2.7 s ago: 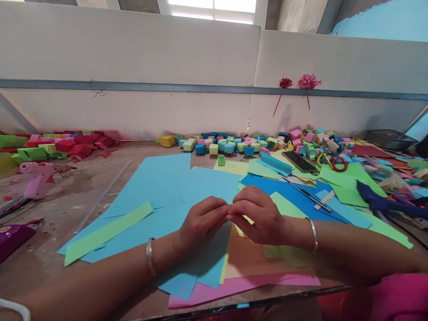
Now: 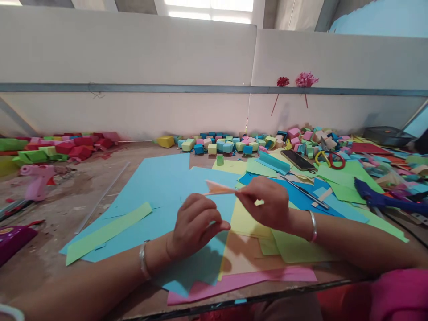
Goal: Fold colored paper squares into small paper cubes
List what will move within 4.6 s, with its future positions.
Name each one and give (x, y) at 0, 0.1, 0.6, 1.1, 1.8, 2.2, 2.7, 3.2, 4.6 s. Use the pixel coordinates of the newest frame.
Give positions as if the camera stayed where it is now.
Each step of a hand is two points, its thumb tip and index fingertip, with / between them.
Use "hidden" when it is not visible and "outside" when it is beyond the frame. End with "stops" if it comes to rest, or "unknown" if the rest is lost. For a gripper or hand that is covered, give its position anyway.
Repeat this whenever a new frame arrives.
peach folded paper: (221, 188) (224, 167) (223, 189) (229, 195) (227, 197) (225, 204) (222, 202) (224, 208) (227, 210)
left hand: (232, 226)/(222, 220) (232, 220)/(228, 214) (225, 201)/(225, 204) (227, 205)/(228, 209) (228, 210)/(225, 216) (233, 218)/(235, 222) (226, 210)/(229, 221) (228, 216)/(230, 229) (223, 207)/(222, 211)
right hand: (240, 196)/(244, 203) (240, 187)/(243, 191) (230, 212)/(229, 216) (235, 199)/(236, 201) (233, 202)/(235, 205) (231, 209)/(231, 212) (234, 206)/(231, 196) (239, 200)/(238, 207) (226, 212)/(232, 219)

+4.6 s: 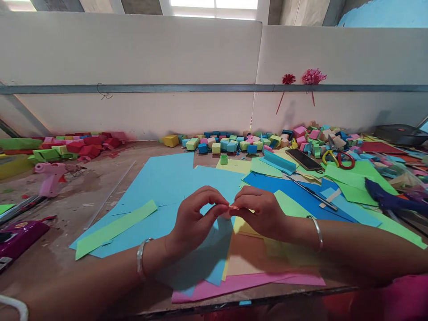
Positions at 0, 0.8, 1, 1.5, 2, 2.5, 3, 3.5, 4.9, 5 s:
peach folded paper: (231, 209) (231, 193) (231, 199) (231, 202) (229, 203) (229, 203) (228, 202) (231, 202) (229, 201) (225, 202)
left hand: (227, 205)/(226, 209) (229, 201)/(225, 195) (228, 205)/(220, 199) (220, 206)/(222, 213) (223, 222)/(223, 220) (228, 226)/(222, 220) (228, 225)/(221, 222) (226, 224)/(222, 220) (216, 205)/(221, 194) (213, 203)/(218, 197)
right hand: (229, 211)/(236, 218) (240, 185)/(244, 191) (241, 184)/(241, 185) (242, 193)/(241, 194) (237, 198)/(235, 201) (238, 204)/(239, 205) (237, 219)/(240, 222) (244, 205)/(244, 208) (240, 195)/(239, 195) (239, 193)/(239, 192)

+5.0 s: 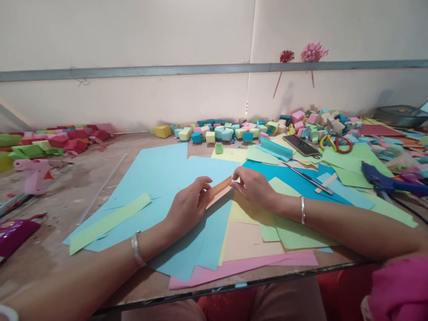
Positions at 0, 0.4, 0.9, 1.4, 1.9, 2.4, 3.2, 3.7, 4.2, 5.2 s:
left hand: (208, 193)/(212, 188) (208, 192)/(217, 189) (208, 192)/(219, 194) (204, 192)/(209, 190) (204, 193)/(208, 198) (215, 200)/(217, 202) (216, 203)/(213, 209) (211, 196)/(215, 197) (209, 195)/(209, 197) (207, 195)/(208, 196)
right hand: (234, 183)/(234, 181) (232, 190)/(230, 191) (230, 185)/(224, 183) (237, 193)/(237, 200) (233, 195)/(230, 200) (228, 201)/(229, 203) (225, 206)/(229, 202) (231, 193)/(238, 201) (230, 191)/(235, 195) (232, 193)/(231, 195)

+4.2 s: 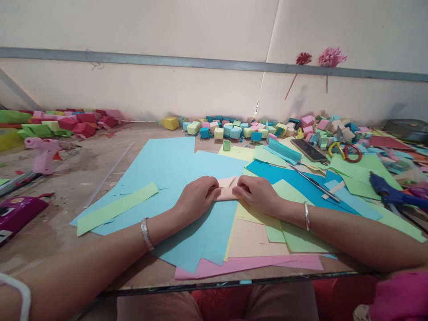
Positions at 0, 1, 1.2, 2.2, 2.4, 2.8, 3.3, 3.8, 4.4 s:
peach folded paper: (227, 189) (226, 190) (225, 191) (224, 197) (226, 198) (227, 197) (217, 183) (215, 185) (226, 206)
left hand: (216, 190)/(216, 193) (213, 190)/(215, 192) (212, 190)/(214, 194) (206, 194)/(213, 193) (214, 198)/(215, 199) (218, 194)/(217, 199) (223, 184)/(231, 184) (220, 189)/(224, 188) (225, 207)/(233, 203)
right hand: (237, 188)/(242, 193) (238, 191)/(237, 192) (237, 190)/(236, 191) (239, 190)/(236, 191) (238, 190)/(239, 197) (237, 199)/(241, 203) (240, 201)/(228, 195) (238, 202)/(227, 192) (237, 202)/(236, 208)

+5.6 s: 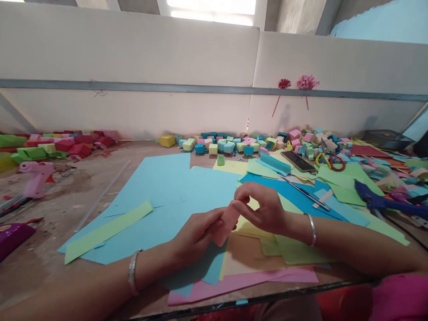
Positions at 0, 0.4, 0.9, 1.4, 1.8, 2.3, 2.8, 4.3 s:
peach folded paper: (226, 225) (226, 221) (226, 212) (227, 216) (229, 224) (226, 215) (220, 231) (212, 191)
left hand: (223, 222)/(232, 226) (222, 223)/(232, 219) (219, 219)/(231, 206) (222, 224)/(231, 219) (226, 228)/(236, 222) (220, 218)/(224, 219) (219, 216)/(222, 219) (224, 206)/(225, 204)
right hand: (235, 204)/(241, 208) (237, 205)/(238, 204) (232, 209)/(240, 209) (232, 209)/(239, 209) (235, 208)/(235, 200) (225, 220)/(230, 208) (225, 221)/(231, 221) (228, 205)/(234, 205)

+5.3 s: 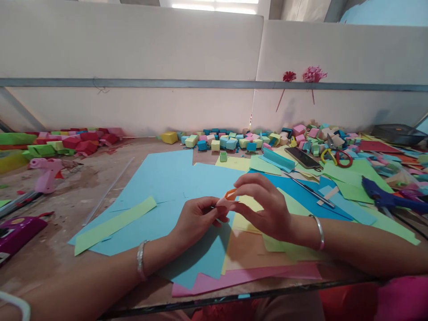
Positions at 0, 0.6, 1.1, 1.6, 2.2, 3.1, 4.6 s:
peach folded paper: (227, 201) (223, 195) (225, 196) (224, 193) (226, 200) (227, 203) (222, 212)
left hand: (228, 207)/(229, 212) (217, 201)/(220, 202) (214, 199)/(219, 200) (216, 199)/(219, 199) (221, 206)/(224, 211) (224, 209)/(227, 203) (220, 206)/(226, 204)
right hand: (233, 206)/(233, 195) (233, 202)/(232, 198) (237, 198)/(232, 202) (233, 200)/(232, 197) (236, 196)/(236, 198) (232, 201)/(231, 206) (233, 207)/(229, 215)

